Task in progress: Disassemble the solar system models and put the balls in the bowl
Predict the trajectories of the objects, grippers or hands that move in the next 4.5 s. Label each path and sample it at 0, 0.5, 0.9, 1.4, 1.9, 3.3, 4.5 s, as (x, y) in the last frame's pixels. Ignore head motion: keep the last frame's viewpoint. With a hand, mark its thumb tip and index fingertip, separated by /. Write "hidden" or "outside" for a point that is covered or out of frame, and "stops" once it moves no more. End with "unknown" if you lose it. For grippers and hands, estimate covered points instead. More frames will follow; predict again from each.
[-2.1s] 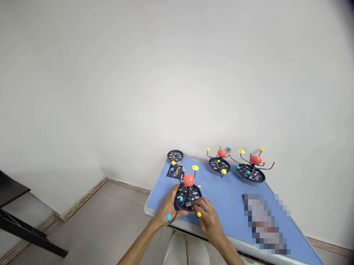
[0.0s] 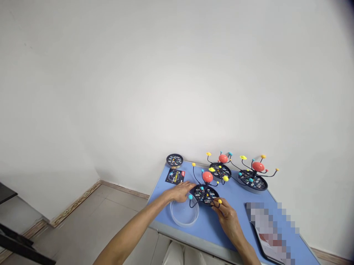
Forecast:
solar system model with black base: (204, 194) (208, 201) (209, 209) (207, 212) (206, 209) (207, 212) (207, 213)
clear plastic bowl: (184, 210) (182, 208) (172, 202) (170, 199) (175, 203) (172, 202) (172, 202)
red two-piece sun ball: (207, 177) (211, 185) (212, 193) (210, 196) (209, 192) (206, 192) (207, 194)
small yellow-orange planet ball: (220, 201) (224, 216) (223, 232) (216, 237) (218, 233) stops
small turquoise planet ball: (190, 197) (193, 211) (191, 224) (184, 225) stops
left hand: (185, 198)/(197, 186) (176, 199)/(182, 188) (158, 197)/(164, 195) (157, 197)/(161, 192) (164, 199)/(165, 198) (210, 204)/(206, 202) (208, 204)/(209, 202)
right hand: (213, 204)/(210, 207) (217, 212)/(213, 216) (219, 225)/(213, 228) (215, 227)/(207, 228) (222, 224)/(211, 221) (205, 194)/(208, 193) (208, 199)/(206, 196)

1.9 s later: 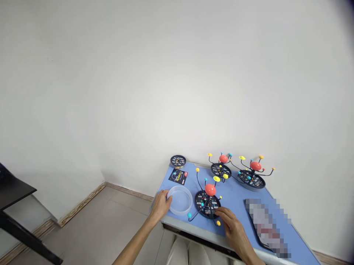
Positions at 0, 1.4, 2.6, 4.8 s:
left hand: (169, 196)/(170, 195) (212, 200)/(208, 198) (209, 200)/(210, 198) unknown
right hand: (223, 217)/(213, 215) (207, 190)/(209, 189) (209, 194)/(208, 192) (210, 188)/(201, 187)

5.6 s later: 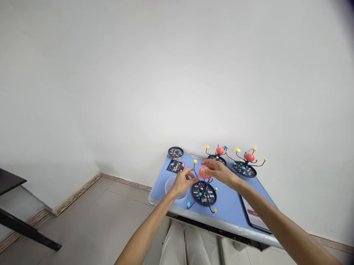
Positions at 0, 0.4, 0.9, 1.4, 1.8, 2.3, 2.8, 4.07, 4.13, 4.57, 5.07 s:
red two-piece sun ball: (205, 172) (180, 183) (175, 183) (180, 188) stops
small yellow-orange planet ball: (215, 210) (215, 210) (215, 210) (215, 210) (215, 210) (215, 210) (215, 210) (212, 203) (210, 200) hidden hidden
left hand: (199, 180)/(196, 169) (188, 186)/(187, 175) (179, 188)/(182, 181) (178, 192)/(182, 183) (172, 193)/(177, 187) (174, 187)/(174, 187) (210, 222)/(209, 208) (212, 213)/(214, 204) (211, 215)/(212, 207) (186, 227)/(190, 222) (184, 214)/(179, 204)
right hand: (200, 169)/(200, 166) (177, 178)/(181, 178) (173, 184)/(173, 180) (194, 177)/(191, 171) (213, 181)/(209, 177) (227, 197)/(223, 195) (220, 211)/(218, 211) (215, 203)/(210, 203) (212, 199)/(206, 199) (186, 179)/(181, 181) (181, 180)/(179, 178)

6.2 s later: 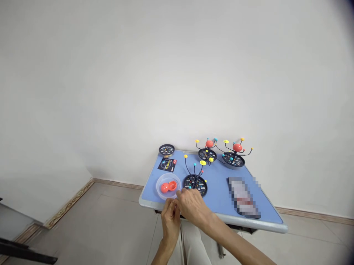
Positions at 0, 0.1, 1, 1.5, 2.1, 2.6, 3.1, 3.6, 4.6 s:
left hand: (178, 203)/(182, 208) (178, 203)/(182, 206) (180, 201)/(182, 209) (181, 203)/(180, 201) (180, 203)/(176, 196) (171, 213)/(170, 206) (169, 215)/(169, 210) (180, 224)/(180, 216) (184, 163)/(182, 157)
right hand: (180, 199)/(180, 201) (180, 198)/(180, 201) (181, 202)/(179, 199) (179, 204)/(175, 197) (172, 185)/(172, 186) (172, 178)/(166, 179) (166, 180)/(164, 179) (189, 185)/(188, 191) (189, 152)/(187, 152)

